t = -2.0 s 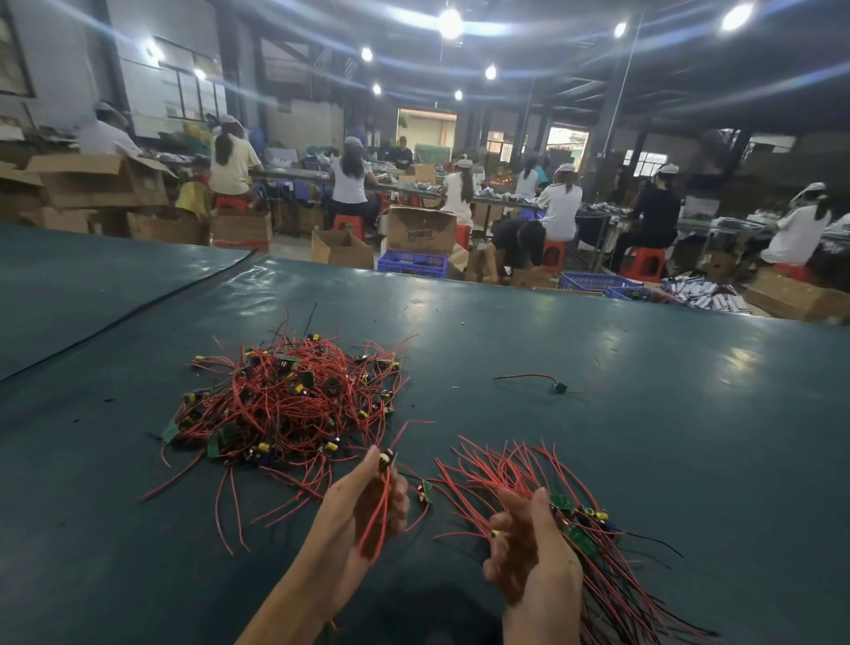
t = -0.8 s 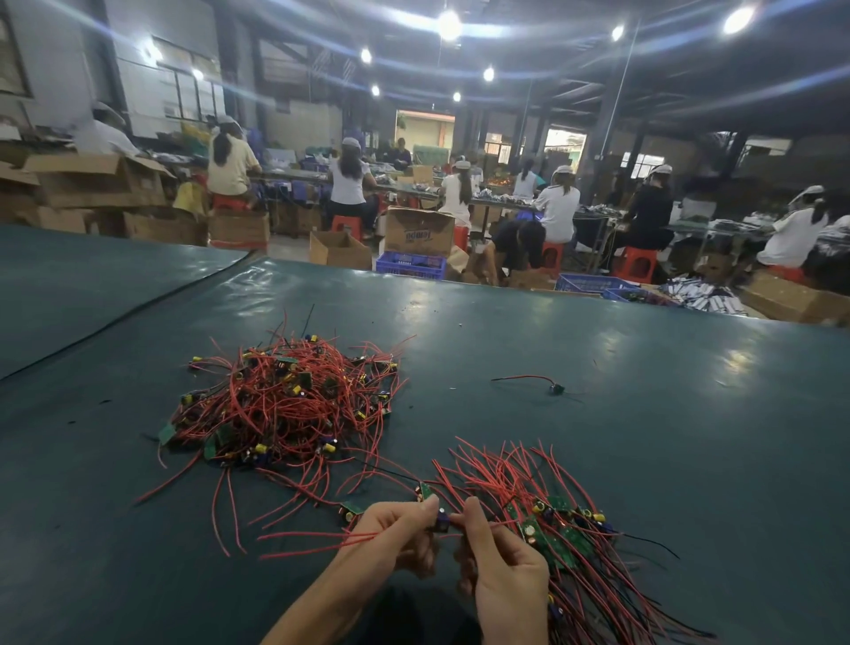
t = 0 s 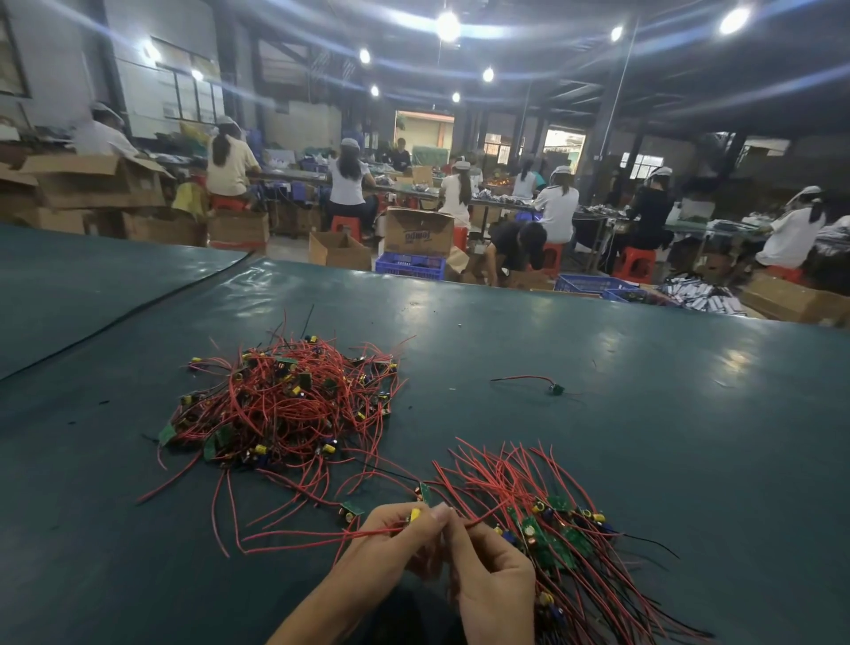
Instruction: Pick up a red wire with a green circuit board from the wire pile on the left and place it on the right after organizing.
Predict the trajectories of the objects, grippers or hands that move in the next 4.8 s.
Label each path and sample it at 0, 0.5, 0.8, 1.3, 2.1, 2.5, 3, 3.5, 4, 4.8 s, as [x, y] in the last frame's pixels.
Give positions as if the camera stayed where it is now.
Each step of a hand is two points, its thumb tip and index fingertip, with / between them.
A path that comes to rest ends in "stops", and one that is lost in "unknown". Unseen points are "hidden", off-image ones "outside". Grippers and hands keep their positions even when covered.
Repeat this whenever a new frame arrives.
red wire with green circuit board: hidden hidden [409, 520] [420, 518] [417, 517] [401, 497] [499, 505] [535, 509] stops
red wire with green circuit board: [349, 513] [349, 513] [349, 513] [349, 513] [349, 513] [349, 513] hidden hidden hidden [467, 520]

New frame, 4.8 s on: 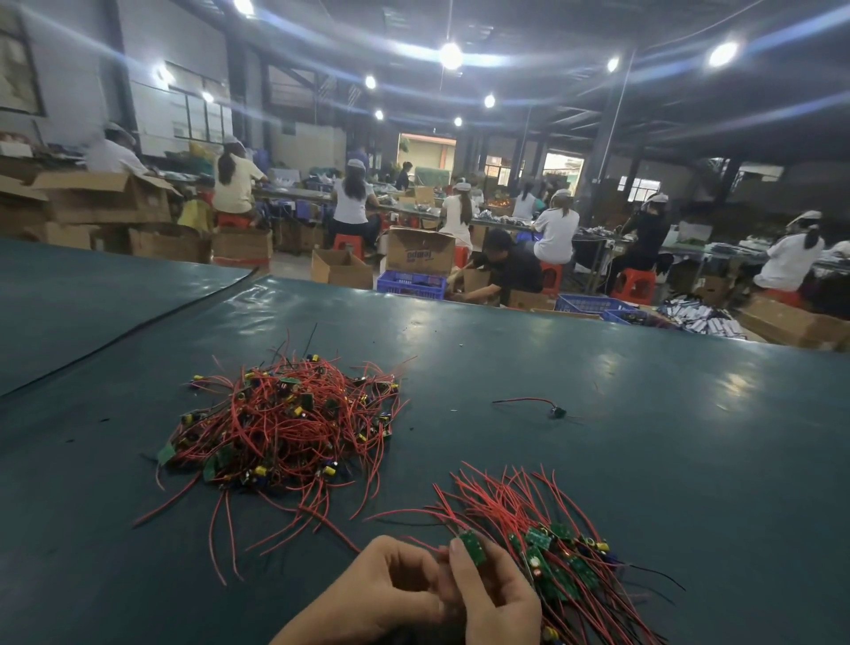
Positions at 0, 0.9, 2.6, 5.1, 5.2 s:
red wire with green circuit board: [469, 548] [431, 567] [454, 560] hidden hidden
left hand: [454, 609]/[458, 602] [436, 538]/[450, 530] [432, 528]/[426, 547] unknown
right hand: [442, 552]/[451, 541] [455, 538]/[461, 538] [452, 538]/[445, 566] unknown

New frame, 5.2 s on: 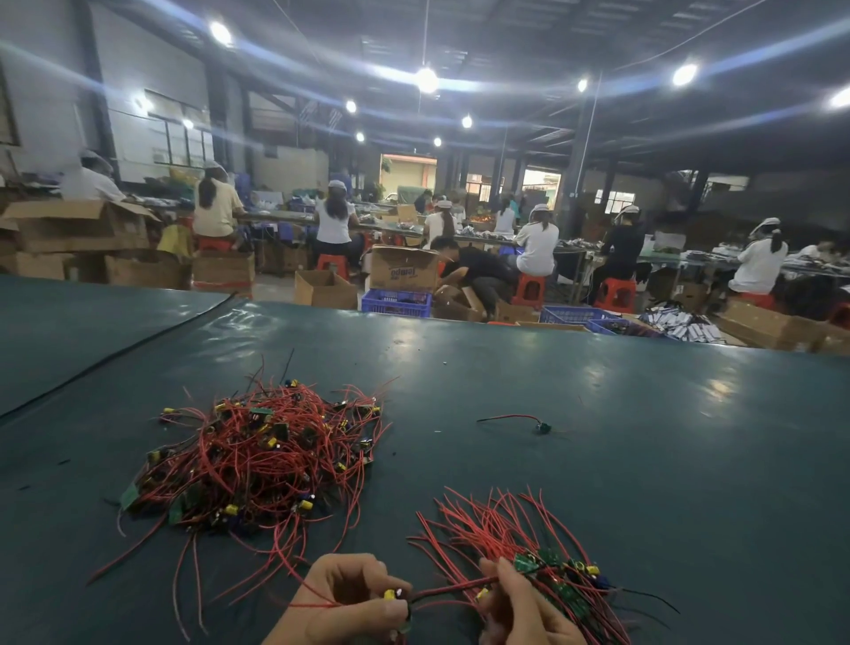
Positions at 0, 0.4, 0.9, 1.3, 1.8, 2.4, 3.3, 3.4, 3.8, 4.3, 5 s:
red wire with green circuit board: hidden hidden hidden [376, 575] [375, 543] [396, 588] [412, 590] [406, 585] [386, 570] [401, 581] [414, 596]

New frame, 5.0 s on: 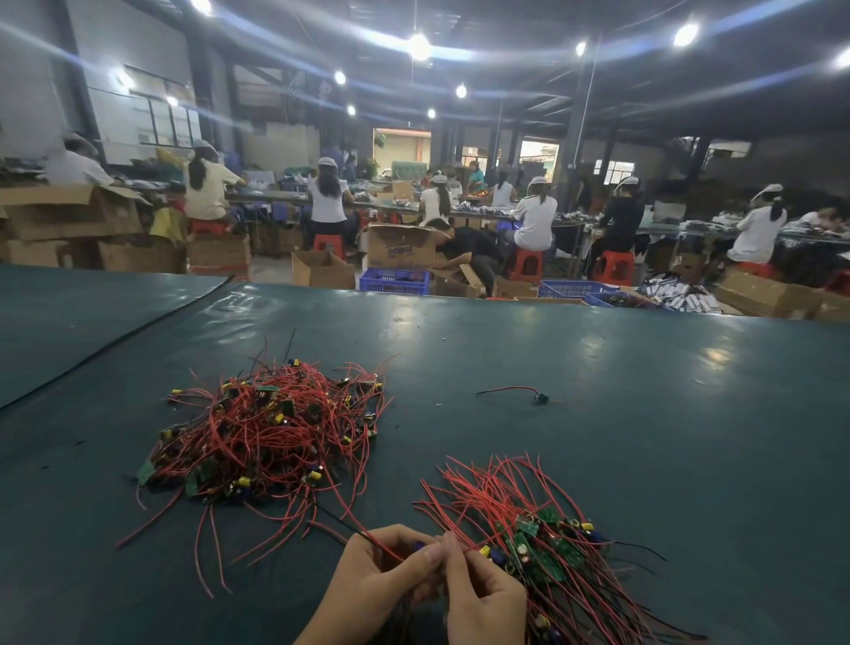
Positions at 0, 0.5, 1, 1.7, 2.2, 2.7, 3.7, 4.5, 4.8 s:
red wire with green circuit board: [420, 549] [424, 555] [413, 540] [428, 532] [534, 521] [523, 522] [529, 526] stops
red wire with green circuit board: hidden hidden hidden hidden hidden [380, 561] [355, 488] [429, 536] [430, 552]
left hand: [446, 556]/[444, 557] [451, 555]/[450, 551] [431, 539]/[432, 540] [431, 520]/[449, 509] [456, 612]/[452, 543] [419, 566]/[399, 539] [347, 497]/[365, 464] [436, 573]/[419, 532] [431, 541]/[421, 547]
right hand: [438, 532]/[422, 550] [441, 542]/[420, 564] [476, 524]/[458, 529] [431, 532]/[424, 540] [513, 514]/[516, 500] [507, 543]/[523, 512] [408, 550]/[399, 572] [430, 538]/[421, 529] [435, 537]/[433, 559]

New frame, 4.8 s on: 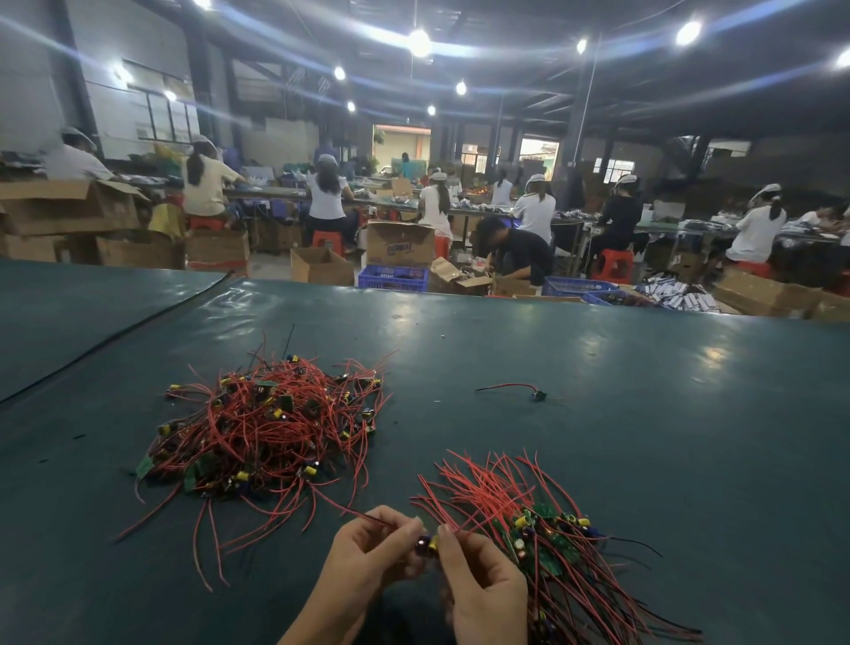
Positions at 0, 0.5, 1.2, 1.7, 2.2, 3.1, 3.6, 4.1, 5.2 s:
red wire with green circuit board: [428, 545] [423, 550] [402, 550] [409, 543] [428, 560] [399, 531] [372, 491] hidden hidden
left hand: [429, 535]/[418, 540] [435, 521]/[440, 565] [418, 525]/[395, 580] [419, 510]/[413, 568] [446, 539]/[417, 587] [417, 505]/[397, 561] [375, 489]/[391, 506] unknown
right hand: [432, 531]/[430, 553] [420, 537]/[404, 548] [522, 505]/[513, 499] [436, 524]/[428, 545] [440, 530]/[434, 547] [533, 506]/[522, 507] [537, 505]/[494, 511] unknown

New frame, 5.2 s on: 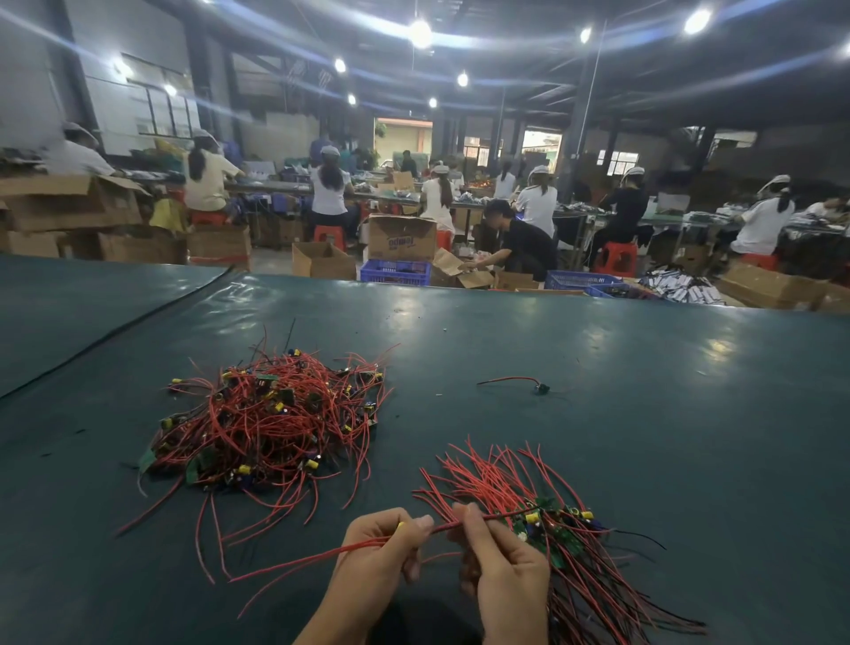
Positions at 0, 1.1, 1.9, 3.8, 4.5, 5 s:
red wire with green circuit board: hidden [412, 538] [404, 535] [535, 524] stops

